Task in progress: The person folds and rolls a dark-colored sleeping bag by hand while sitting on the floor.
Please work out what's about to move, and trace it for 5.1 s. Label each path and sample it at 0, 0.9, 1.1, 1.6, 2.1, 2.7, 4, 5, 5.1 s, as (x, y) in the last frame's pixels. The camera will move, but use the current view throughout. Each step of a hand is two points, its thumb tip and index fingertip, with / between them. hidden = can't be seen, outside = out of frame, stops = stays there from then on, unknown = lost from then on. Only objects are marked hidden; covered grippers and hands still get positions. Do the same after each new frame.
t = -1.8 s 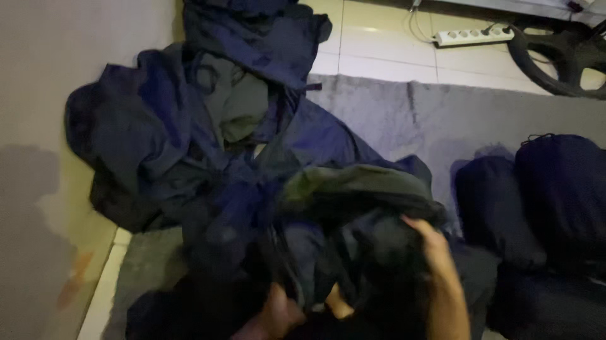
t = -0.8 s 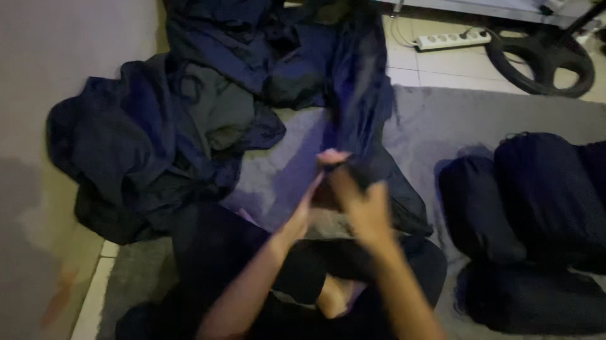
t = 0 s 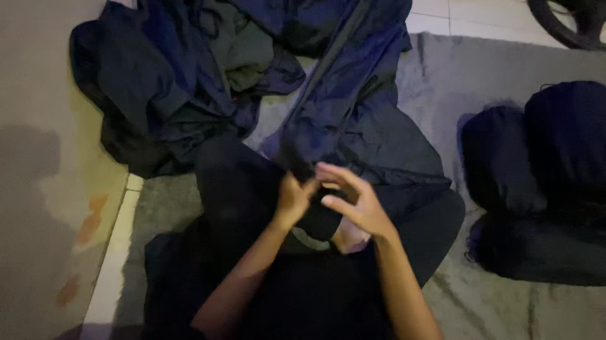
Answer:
dark navy sleeping bag with olive lining: (350, 109) (346, 105) (348, 106) (340, 105) (342, 93) (353, 92) (347, 93) (356, 90) (358, 91)
left hand: (323, 186)/(322, 175) (364, 183)/(360, 153) (354, 186)/(351, 179) (350, 184)/(343, 182) (332, 166)/(332, 169) (348, 167)/(344, 170) (286, 143)/(283, 145) (334, 145)/(330, 147) (323, 134)/(321, 137)
right hand: (326, 201)/(329, 166) (366, 188)/(388, 160) (378, 187)/(391, 166) (354, 184)/(354, 173) (353, 172)/(353, 168) (359, 178)/(361, 168) (396, 169)/(395, 155) (341, 167)/(341, 158) (336, 178)/(336, 170)

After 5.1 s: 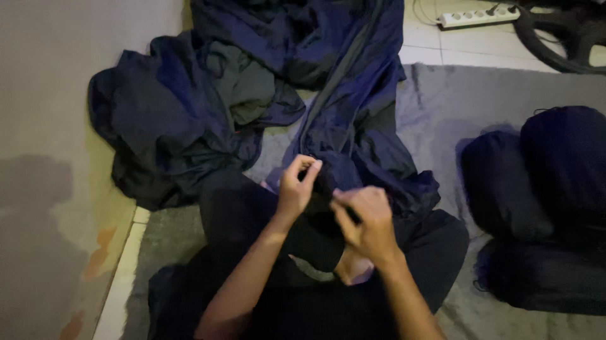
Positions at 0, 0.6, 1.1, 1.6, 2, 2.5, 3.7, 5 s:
left hand: (321, 167)/(320, 170) (340, 184)/(338, 184) (333, 176)/(336, 174) (318, 182)/(314, 177) (324, 197)/(314, 189) (326, 202)/(317, 193) (335, 201)/(324, 201) (340, 164)/(331, 160)
right hand: (334, 212)/(334, 203) (331, 208)/(338, 211) (341, 185)/(346, 179) (322, 190)/(319, 183) (317, 197)/(317, 193) (318, 195)/(319, 191) (359, 143)/(357, 142) (337, 152)/(339, 151)

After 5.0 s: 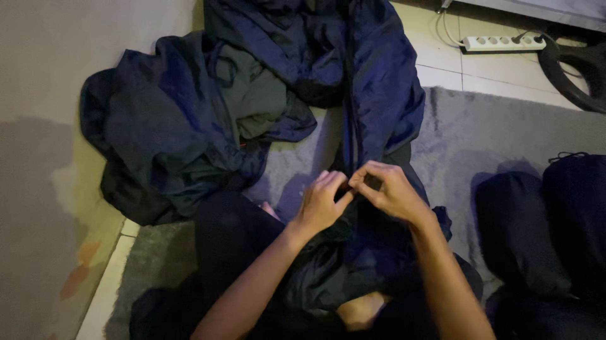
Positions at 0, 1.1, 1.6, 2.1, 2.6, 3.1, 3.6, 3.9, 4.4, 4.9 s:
dark navy sleeping bag with olive lining: (371, 156) (371, 152) (376, 158) (379, 164) (372, 169) (362, 168) (364, 182) (365, 185) (393, 193) (388, 191)
left hand: (355, 198)/(345, 193) (355, 198)/(347, 195) (364, 192)/(354, 180) (373, 271)/(367, 264) (363, 226)/(348, 213) (376, 236)/(361, 236) (340, 175)/(348, 185) (339, 148)/(323, 136) (420, 178)/(423, 170) (356, 221)/(351, 220)
right hand: (354, 189)/(357, 189) (354, 195)/(353, 193) (359, 190)/(362, 189) (382, 173)/(384, 174) (360, 216)/(361, 216) (374, 168)/(374, 167) (373, 207)/(373, 205) (367, 216)/(367, 217) (365, 216)/(364, 215) (361, 212)/(361, 212)

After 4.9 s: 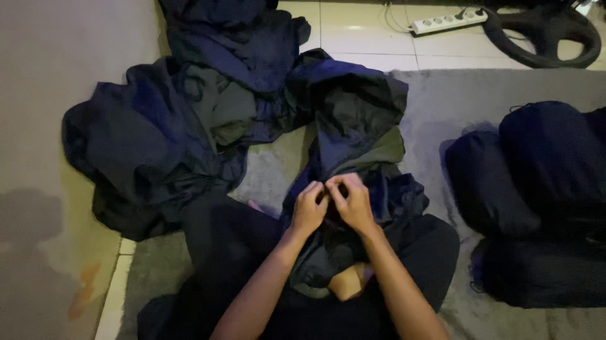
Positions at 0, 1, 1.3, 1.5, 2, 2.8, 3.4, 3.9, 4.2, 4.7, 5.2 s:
dark navy sleeping bag with olive lining: (352, 165) (354, 165) (352, 173) (349, 172) (346, 169) (344, 166) (341, 164) (342, 165) (343, 164) (341, 164) (341, 171)
left hand: (330, 199)/(326, 199) (340, 196)/(332, 200) (312, 188)/(300, 197) (296, 203)/(286, 195) (335, 200)/(331, 193) (336, 198)/(331, 192) (338, 196)/(332, 197) (336, 192)/(335, 177) (336, 187)/(334, 179) (340, 198)/(343, 175) (308, 190)/(279, 173)
right hand: (331, 188)/(331, 187) (346, 187)/(347, 187) (399, 170)/(400, 172) (406, 168)/(406, 169) (335, 198)/(336, 197) (341, 192)/(342, 194) (363, 169)/(364, 171) (344, 189)/(353, 182) (346, 181)/(351, 181) (347, 177)/(342, 181) (304, 250)/(299, 231)

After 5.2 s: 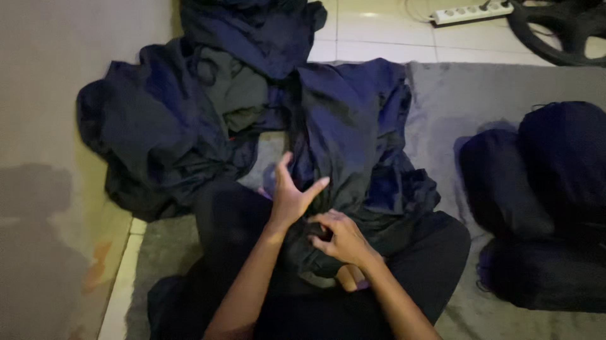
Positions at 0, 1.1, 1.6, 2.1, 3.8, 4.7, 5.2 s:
dark navy sleeping bag with olive lining: (355, 165) (344, 177) (333, 165) (338, 170) (345, 168) (351, 173) (371, 164)
left hand: (322, 184)/(292, 165) (314, 166)/(298, 148) (234, 151)/(210, 134) (280, 164)/(249, 143) (208, 140)/(234, 136) (372, 174)/(367, 170) (299, 148)/(317, 140)
right hand: (315, 242)/(311, 223) (377, 191)/(385, 177) (419, 161)/(421, 145) (373, 196)/(380, 196) (462, 168)/(458, 177) (372, 144)/(371, 142) (481, 162)/(489, 177)

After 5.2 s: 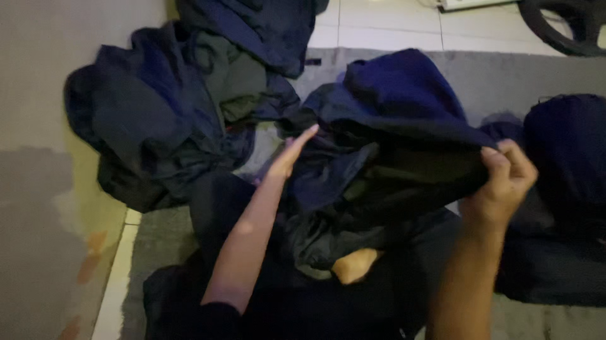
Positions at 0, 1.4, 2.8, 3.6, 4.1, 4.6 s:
dark navy sleeping bag with olive lining: (374, 156) (357, 158) (351, 170) (361, 180) (371, 104) (366, 122)
left hand: (299, 138)/(319, 129) (314, 147)/(315, 132) (294, 185)/(284, 161) (287, 181)/(289, 165) unknown
right hand: (489, 157)/(496, 173) (375, 144)/(401, 109) (397, 172)/(390, 144) (420, 200)/(417, 208) outside (362, 188)/(393, 166)

